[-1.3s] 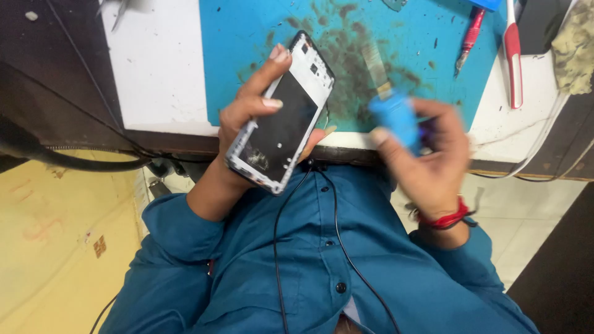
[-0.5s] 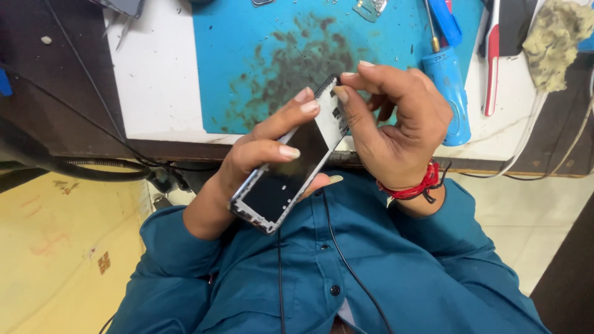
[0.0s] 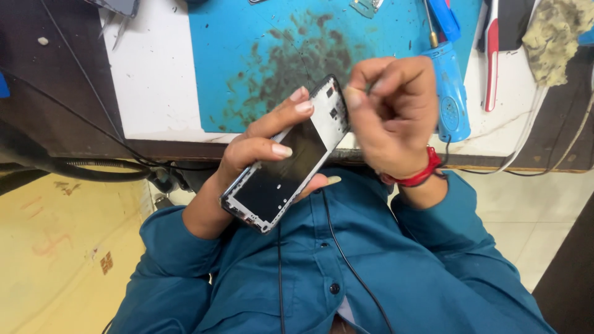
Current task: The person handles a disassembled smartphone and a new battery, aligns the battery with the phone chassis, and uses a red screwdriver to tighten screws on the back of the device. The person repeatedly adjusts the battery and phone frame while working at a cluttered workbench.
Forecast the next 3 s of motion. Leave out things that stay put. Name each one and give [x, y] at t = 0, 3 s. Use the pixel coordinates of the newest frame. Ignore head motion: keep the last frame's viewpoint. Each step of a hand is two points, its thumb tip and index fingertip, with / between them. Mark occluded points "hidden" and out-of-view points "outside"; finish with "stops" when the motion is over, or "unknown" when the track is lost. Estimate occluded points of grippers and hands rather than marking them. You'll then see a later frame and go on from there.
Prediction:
disassembled smartphone chassis: [288, 155] [249, 42]
left hand: [327, 186]/[284, 147] [244, 76]/[242, 14]
right hand: [349, 95]/[380, 89] outside

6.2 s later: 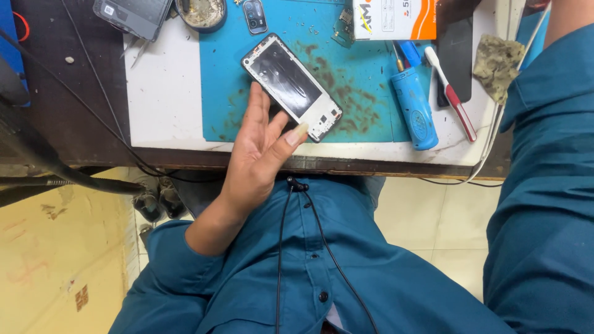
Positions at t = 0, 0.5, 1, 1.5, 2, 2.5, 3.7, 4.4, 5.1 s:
disassembled smartphone chassis: [291, 87] [286, 86] [267, 79] [267, 79] [267, 79] [267, 79] [274, 83] [198, 77] [234, 109]
black replacement screen with printed film: hidden hidden [369, 87] [362, 80] [358, 77] [348, 92] [352, 51] [291, 113] [291, 113]
left hand: [293, 133]/[259, 76] [288, 146]/[267, 89] [310, 113]/[327, 108] [306, 123]/[317, 118] [293, 136]/[302, 133] [297, 157]/[305, 166] [285, 94]/[295, 93] [218, 110]/[225, 100] [275, 123]/[247, 69]

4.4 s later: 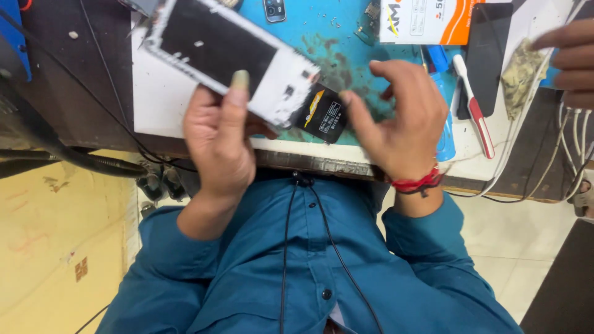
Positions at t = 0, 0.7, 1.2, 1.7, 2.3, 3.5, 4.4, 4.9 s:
disassembled smartphone chassis: [232, 58] [263, 97] [257, 97] [249, 100] [190, 94] [232, 112] [230, 116] [231, 119]
black replacement screen with printed film: [311, 104] [311, 104] [311, 104] [311, 104] [311, 104] [280, 90] [277, 95] [262, 101]
left hand: [236, 94]/[245, 84] [297, 114]/[269, 52] [301, 114]/[268, 56] [315, 131]/[265, 58] [258, 119]/[207, 43] [291, 160]/[282, 92] [290, 162]/[276, 91] [277, 164]/[280, 86]
right hand: [340, 98]/[367, 72] [323, 119]/[357, 113] [320, 115]/[360, 123] [316, 122]/[352, 138] [331, 134]/[358, 91] [341, 124]/[349, 114] [334, 124]/[338, 108] [318, 131]/[320, 106]

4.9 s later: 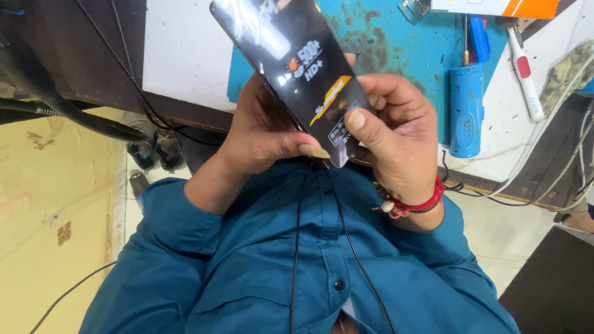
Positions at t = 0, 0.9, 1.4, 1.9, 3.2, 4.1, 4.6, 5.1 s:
disassembled smartphone chassis: [280, 83] [282, 82] [296, 81] [310, 81] [320, 47] [341, 73] [345, 72] [345, 70]
black replacement screen with printed film: [299, 71] [294, 76] [308, 79] [317, 77] hidden hidden hidden hidden
left hand: [307, 145]/[313, 58] [307, 131]/[323, 47] [330, 154]/[323, 53] [346, 154]/[317, 51] [293, 79]/[337, 43] [300, 95]/[354, 67] [308, 97]/[357, 66] [309, 96]/[357, 67]
right hand: [352, 114]/[355, 86] [331, 152]/[331, 126] [349, 148]/[338, 137] [344, 148]/[354, 134] [358, 129]/[390, 104] [361, 145]/[382, 121] [362, 144]/[388, 119] [370, 138]/[387, 125]

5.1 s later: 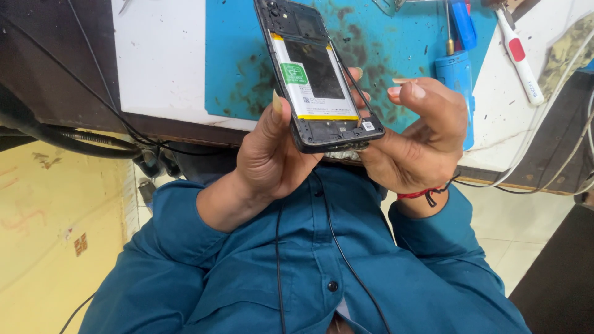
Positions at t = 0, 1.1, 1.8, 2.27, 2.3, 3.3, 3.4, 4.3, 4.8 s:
disassembled smartphone chassis: [316, 74] [316, 87] [317, 88] [311, 86] [310, 85] [308, 87] stops
left hand: [279, 105]/[328, 69] [275, 115]/[332, 80] [275, 116]/[328, 80] [278, 120]/[331, 82] [278, 121]/[331, 82] [283, 122]/[335, 77] [282, 123]/[334, 77] [287, 126]/[333, 79] [288, 127]/[331, 80]
right hand: [350, 139]/[364, 126] [346, 156]/[364, 133] [342, 158]/[367, 135] [347, 157]/[363, 136] [347, 155]/[362, 135] [358, 145]/[373, 121] [358, 146]/[373, 121] [359, 142]/[377, 129] [356, 142]/[375, 129]

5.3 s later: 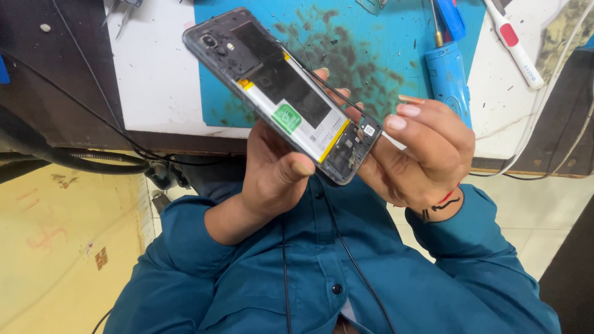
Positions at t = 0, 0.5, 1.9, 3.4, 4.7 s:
disassembled smartphone chassis: [283, 96] [286, 98] [342, 128] [318, 92] [335, 129]
black replacement screen with printed film: hidden hidden hidden [317, 84] [335, 123]
left hand: [304, 167]/[315, 83] [292, 170]/[318, 83] [322, 136]/[336, 119] [309, 98]/[305, 69] [299, 163]/[307, 106]
right hand: [346, 146]/[366, 126] [348, 145]/[380, 139] [358, 128]/[376, 98] [342, 99]/[346, 77] [371, 133]/[380, 113]

